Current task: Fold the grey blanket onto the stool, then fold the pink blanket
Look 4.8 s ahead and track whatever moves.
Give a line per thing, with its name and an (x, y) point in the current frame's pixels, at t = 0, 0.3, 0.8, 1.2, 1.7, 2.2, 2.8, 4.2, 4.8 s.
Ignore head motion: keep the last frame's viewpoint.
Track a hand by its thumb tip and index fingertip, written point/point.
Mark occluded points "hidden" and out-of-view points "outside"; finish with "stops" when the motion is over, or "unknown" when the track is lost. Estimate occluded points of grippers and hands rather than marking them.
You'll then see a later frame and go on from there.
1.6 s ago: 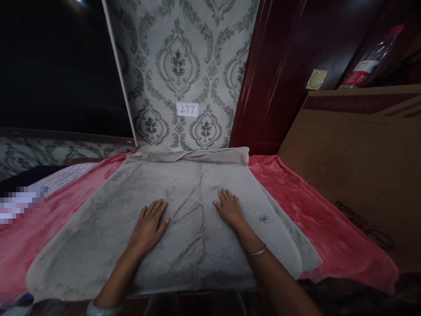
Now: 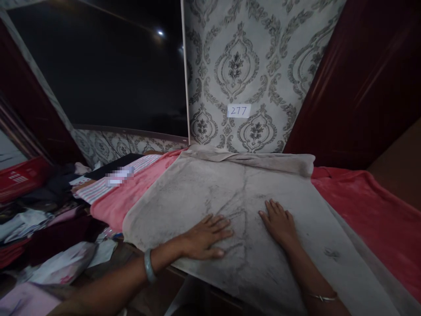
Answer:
grey blanket: (236, 215) (235, 215) (236, 213) (237, 211) (232, 207) (232, 206) (228, 203) (235, 217) (236, 217)
left hand: (224, 255)/(233, 232) (201, 188)/(200, 178) (221, 193)/(218, 183) (273, 273)/(283, 251) (201, 169)/(197, 165) (279, 211)/(279, 198) (220, 164)/(213, 160) (196, 227)/(199, 207) (202, 211)/(201, 194)
right hand: (262, 212)/(265, 203) (270, 207)/(269, 201) (279, 204)/(272, 201) (295, 205)/(288, 199) (292, 204)/(284, 199) (304, 205)/(296, 199) (306, 204)/(299, 198) (303, 209)/(296, 203) (295, 210)/(288, 205)

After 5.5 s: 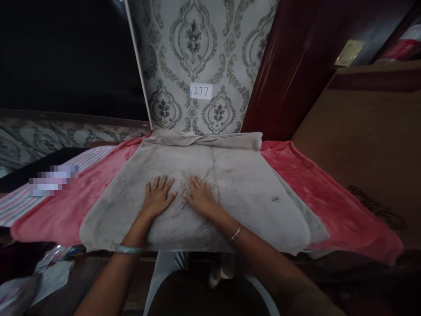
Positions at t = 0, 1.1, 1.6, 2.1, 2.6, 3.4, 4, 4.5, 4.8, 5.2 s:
left hand: (174, 193)/(172, 180) (172, 190)/(171, 179) (172, 191)/(170, 179) (171, 191)/(169, 179) (173, 189)/(171, 178) (176, 187)/(172, 178) (175, 191)/(173, 179) (232, 241)/(232, 215) (254, 281)/(268, 272) (162, 196)/(157, 182)
right hand: (187, 192)/(189, 179) (223, 171)/(227, 165) (232, 165)/(235, 158) unknown

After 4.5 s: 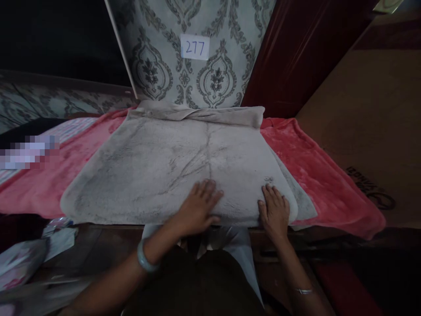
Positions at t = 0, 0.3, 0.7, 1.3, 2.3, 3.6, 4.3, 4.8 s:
left hand: (218, 217)/(221, 193) (234, 254)/(248, 247) (146, 172)/(142, 159) (148, 179)/(142, 166) (140, 183)/(138, 169) (105, 163)/(108, 160) (110, 164)/(109, 160) (101, 163)/(109, 160)
right hand: (261, 201)/(262, 186) (262, 201)/(262, 187) (208, 185)/(209, 169) (212, 193)/(215, 178) (226, 197)/(228, 182) stops

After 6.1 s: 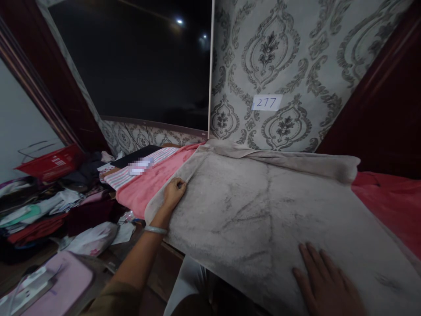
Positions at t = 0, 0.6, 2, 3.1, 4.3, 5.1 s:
left hand: (184, 184)/(185, 185) (184, 183)/(185, 185) (182, 184)/(179, 178) (182, 180)/(184, 185) (181, 185)/(181, 177) (181, 183)/(182, 178)

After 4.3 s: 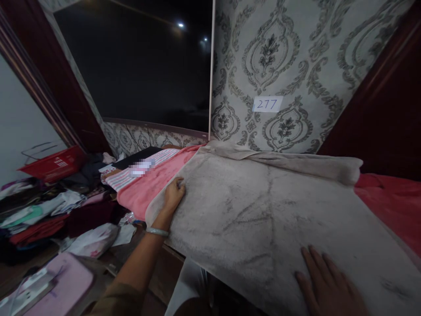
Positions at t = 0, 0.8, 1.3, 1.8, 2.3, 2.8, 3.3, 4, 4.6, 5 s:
right hand: (297, 277)/(297, 249) (299, 277)/(299, 250) (263, 196)/(262, 188) (262, 198)/(257, 194) stops

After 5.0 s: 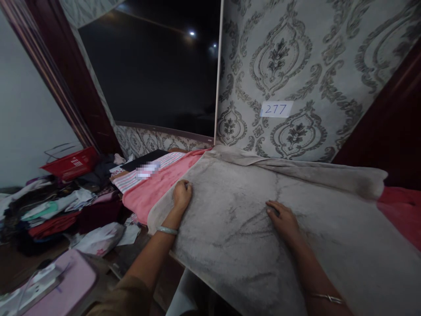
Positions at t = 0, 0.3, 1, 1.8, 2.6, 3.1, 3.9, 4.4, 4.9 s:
left hand: (189, 184)/(188, 182) (188, 185)/(188, 182) (189, 185)/(190, 185) (198, 178)/(196, 177) (215, 181)/(215, 171) (231, 196)/(229, 185) (239, 192)/(236, 182) (242, 192)/(242, 184) (235, 187)/(234, 179)
right hand: (268, 209)/(264, 204) (268, 209)/(264, 204) (268, 209)/(263, 203) (266, 208)/(262, 202) (267, 208)/(261, 201) (268, 206)/(263, 199) (285, 201)/(281, 195) (298, 202)/(293, 196) (266, 202)/(271, 191)

